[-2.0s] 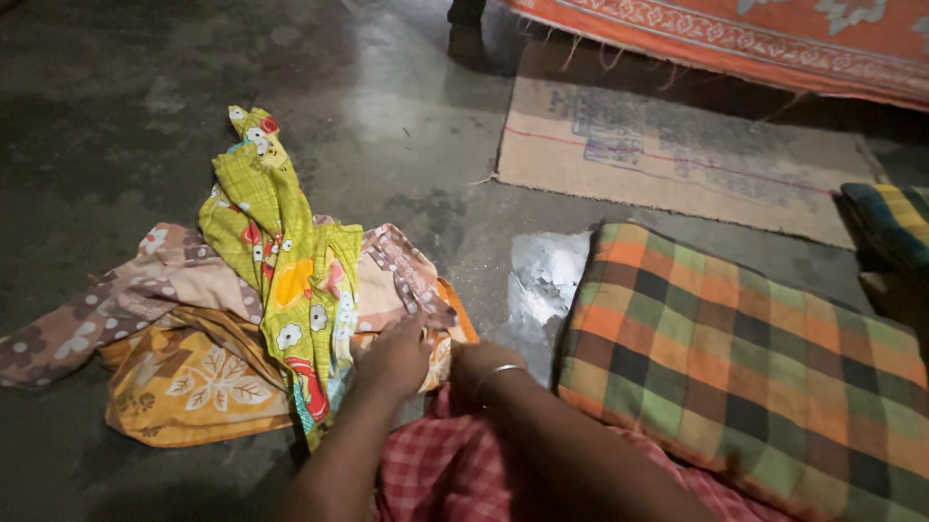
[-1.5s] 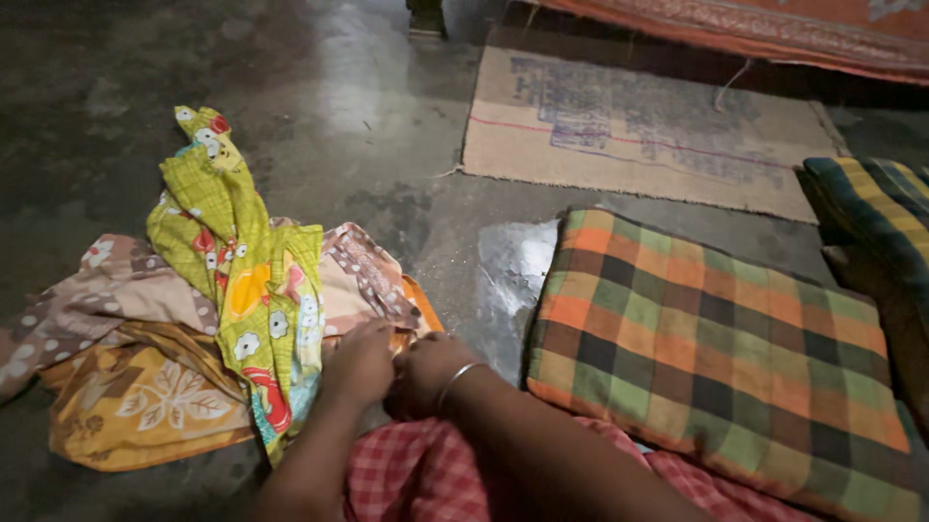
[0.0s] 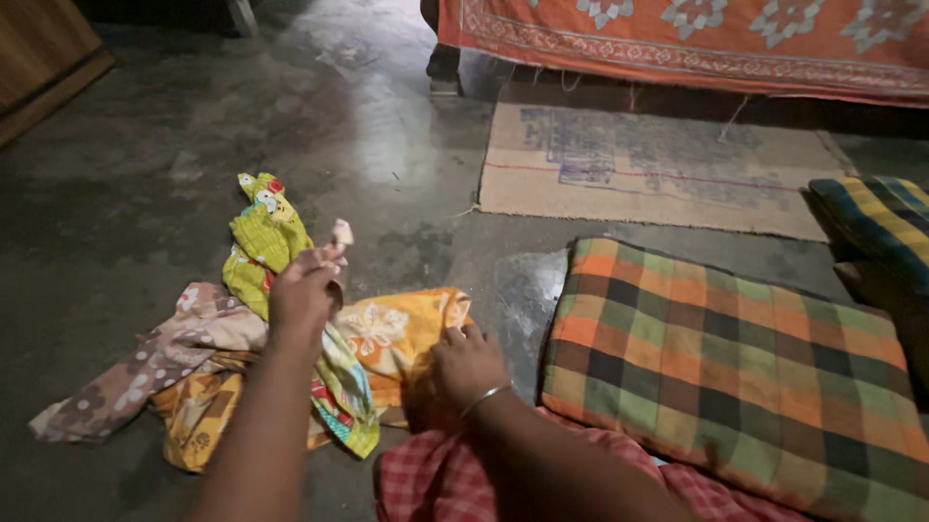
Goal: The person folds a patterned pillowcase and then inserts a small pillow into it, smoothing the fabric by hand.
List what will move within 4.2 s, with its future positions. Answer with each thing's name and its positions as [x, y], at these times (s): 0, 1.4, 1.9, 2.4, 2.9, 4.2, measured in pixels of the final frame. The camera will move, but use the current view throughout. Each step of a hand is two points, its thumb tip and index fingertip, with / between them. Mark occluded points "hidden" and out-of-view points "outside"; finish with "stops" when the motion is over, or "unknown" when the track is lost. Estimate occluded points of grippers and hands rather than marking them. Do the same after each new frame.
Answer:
pink floral pillowcase: [225, 326] [271, 317] [286, 326] [288, 321] [281, 322] [456, 266]
lime green cartoon-print cloth: [283, 283] [286, 230] [312, 256] [312, 256] [312, 256] [304, 287]
left hand: [335, 270]/[335, 255] [361, 255]/[314, 223] [431, 381]/[426, 368] [409, 329]/[390, 316] [394, 213]/[405, 220] [338, 264]/[280, 241]
right hand: [437, 367]/[439, 351] [451, 329]/[450, 313] [448, 396]/[452, 389] [454, 381]/[450, 352] [422, 289]/[451, 247] [539, 179]/[543, 151]

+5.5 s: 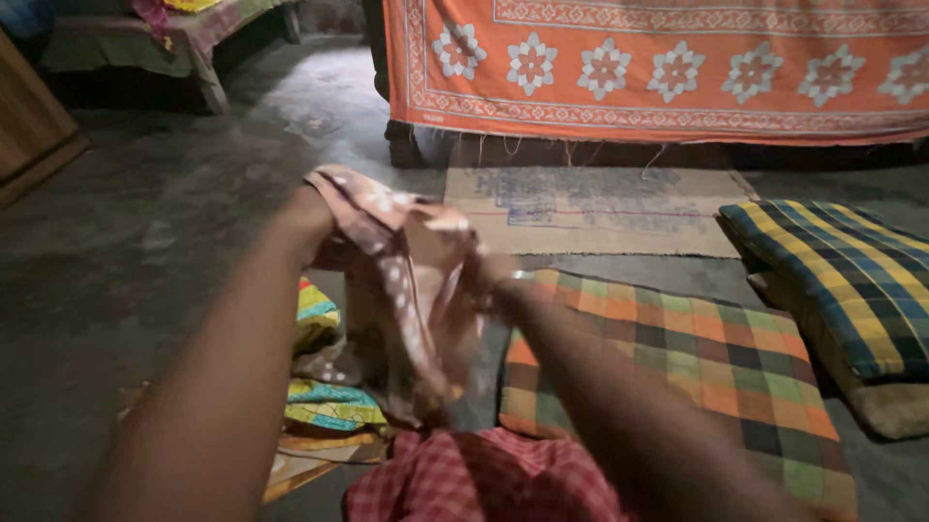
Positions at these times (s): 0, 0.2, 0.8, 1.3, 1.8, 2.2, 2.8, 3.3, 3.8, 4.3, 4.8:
pink floral pillowcase: [409, 283] [380, 173] [426, 274] [418, 281] [410, 287] [416, 278] [433, 274] [437, 281] [438, 275] [447, 271] [457, 270]
orange and green checked pillow: [668, 384] [668, 384] [668, 384] [668, 384] [668, 384] [649, 381] [635, 397] [638, 372] [633, 368] [637, 356] [651, 364]
left hand: [324, 164]/[332, 165] [278, 95]/[295, 96] [378, 293]/[351, 282] [507, 302]/[501, 300] [468, 298]/[453, 306] [486, 301]/[472, 294] [539, 339]/[534, 337] [479, 341]/[475, 339] [490, 326]/[466, 315] [488, 315]/[495, 320] [498, 312]/[496, 304]
right hand: [460, 249]/[453, 273] [532, 139]/[535, 133] [521, 266]/[519, 261] [521, 309]/[514, 297] [534, 281]/[539, 254] [552, 294]/[565, 286] [538, 293]/[544, 284] [514, 340]/[527, 329] [519, 391]/[517, 341] [526, 337]/[527, 301] [531, 326]/[530, 320]

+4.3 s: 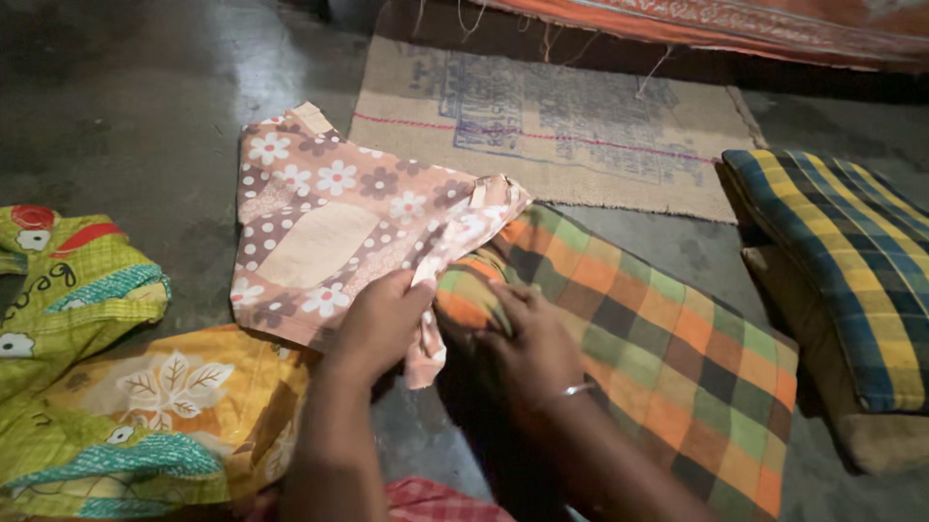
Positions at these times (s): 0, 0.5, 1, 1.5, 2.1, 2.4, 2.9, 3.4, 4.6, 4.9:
pink floral pillowcase: [363, 232] [380, 233] [361, 211] [360, 230] [382, 248] [382, 248] [386, 253] [363, 269] [497, 229] [488, 229]
orange and green checked pillow: [624, 355] [632, 355] [624, 346] [622, 347] [622, 364] [625, 364] [603, 372] [603, 412] [592, 386] [622, 382]
left hand: [429, 297]/[438, 301] [445, 295]/[443, 276] [332, 244]/[332, 240] [455, 285]/[464, 290] [486, 285]/[479, 271] [504, 319]/[483, 264] [499, 293]/[475, 252] [503, 264]/[439, 223] [511, 310]/[493, 275] [497, 325]/[493, 292]
right hand: [484, 336]/[491, 280] [489, 305]/[489, 292] [503, 314]/[508, 282] [479, 328]/[485, 285] [449, 442]/[428, 395] [495, 391]/[499, 390] [541, 249]/[557, 238] [516, 320]/[525, 250] [592, 236]/[612, 213] [544, 301]/[567, 276]

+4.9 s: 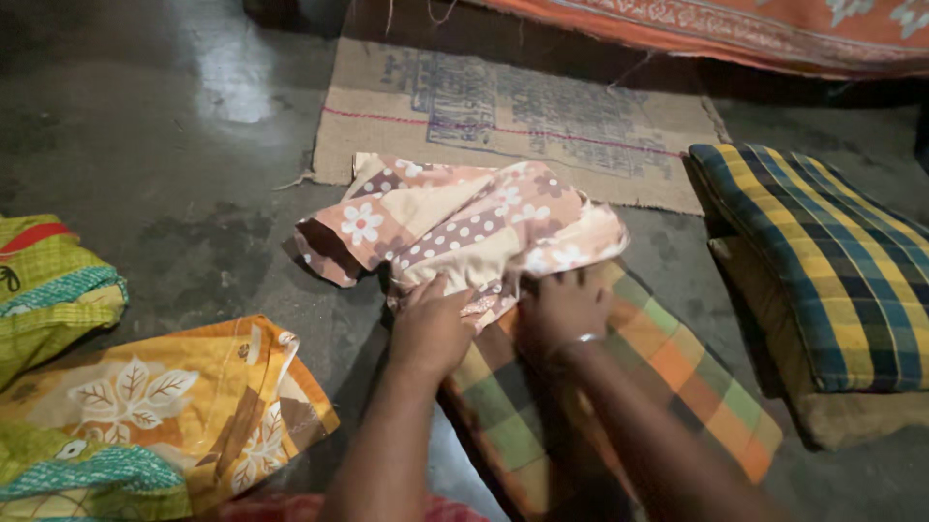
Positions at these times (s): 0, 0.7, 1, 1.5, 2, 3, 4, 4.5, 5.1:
pink floral pillowcase: [464, 229] [472, 222] [453, 215] [461, 232] [436, 265] [438, 269] [404, 337] [384, 315] [397, 310]
orange and green checked pillow: [595, 377] [607, 366] [609, 362] [602, 357] [579, 369] [562, 401] [556, 427] [545, 419] [559, 408]
left hand: [475, 324]/[470, 292] [472, 349]/[439, 287] [458, 274]/[453, 261] [543, 328]/[550, 323] [493, 286]/[489, 285] [529, 321]/[503, 301] [642, 372]/[620, 370] [448, 267]/[439, 259] [553, 371]/[509, 347]
right hand: [520, 300]/[542, 275] [517, 309]/[509, 263] [543, 321]/[529, 269] [497, 291]/[492, 252] [458, 398]/[445, 375] [572, 278]/[575, 279] [512, 356]/[523, 334] [500, 356]/[502, 333] [577, 323]/[585, 326]

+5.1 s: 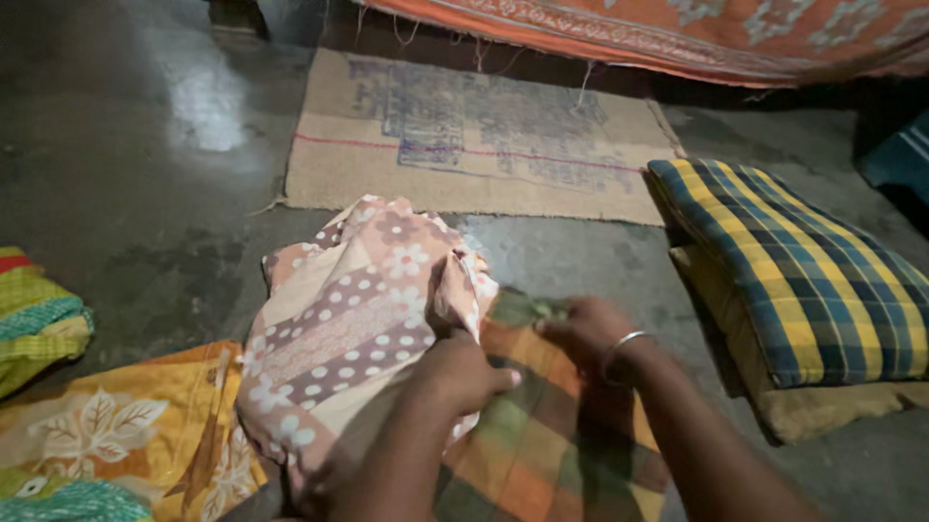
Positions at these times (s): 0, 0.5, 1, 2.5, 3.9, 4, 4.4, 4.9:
pink floral pillowcase: [363, 326] [459, 134] [386, 230] [411, 277] [399, 232] [399, 228] [387, 236] [382, 246]
orange and green checked pillow: [530, 413] [685, 282] [556, 331] [558, 369] [553, 354] [553, 349] [550, 349] [530, 348]
left hand: [517, 377]/[477, 356] [548, 352]/[563, 322] [422, 314]/[416, 319] [534, 365]/[517, 302] [442, 327]/[418, 293] [423, 299]/[419, 305] [436, 291]/[452, 299] [441, 265]/[426, 287]
right hand: [542, 329]/[551, 332] [627, 329]/[628, 272] [483, 377]/[481, 345] [529, 336]/[519, 342] [482, 309]/[484, 264] [487, 313]/[492, 269] [471, 311]/[448, 271] [423, 370]/[414, 347]

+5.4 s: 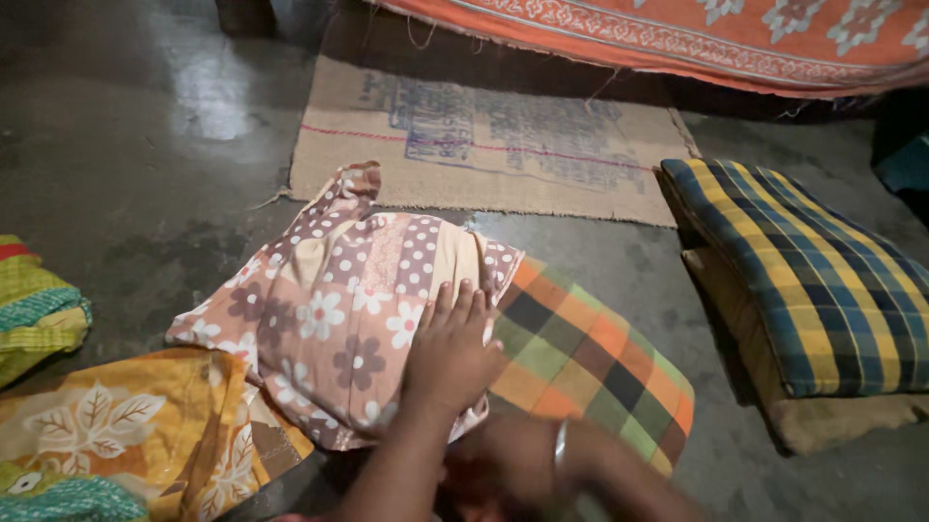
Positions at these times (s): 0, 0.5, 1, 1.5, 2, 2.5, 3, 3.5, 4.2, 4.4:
pink floral pillowcase: [356, 312] [364, 309] [365, 299] [384, 309] [416, 348] [482, 276] [479, 270] [473, 249] [487, 279] [476, 280]
orange and green checked pillow: [530, 370] [522, 384] [523, 373] [547, 437] [532, 431] [556, 380] [577, 367] [595, 389] [557, 375] [552, 380]
left hand: [498, 347]/[476, 290] [502, 335]/[497, 285] [523, 296]/[477, 292] [546, 293]/[531, 288] [643, 363]/[642, 359] [488, 416]/[469, 376] [459, 386]/[452, 380] [473, 365]/[463, 352] [480, 360]/[463, 362] [523, 385]/[509, 374]
right hand: [461, 478]/[444, 466] [533, 282]/[528, 261] [580, 268]/[552, 291] [532, 382]/[548, 291] [553, 343]/[553, 339] [637, 337]/[642, 317] [484, 428]/[500, 376] [555, 380]/[555, 355] [444, 456]/[436, 401] [493, 477]/[483, 425]

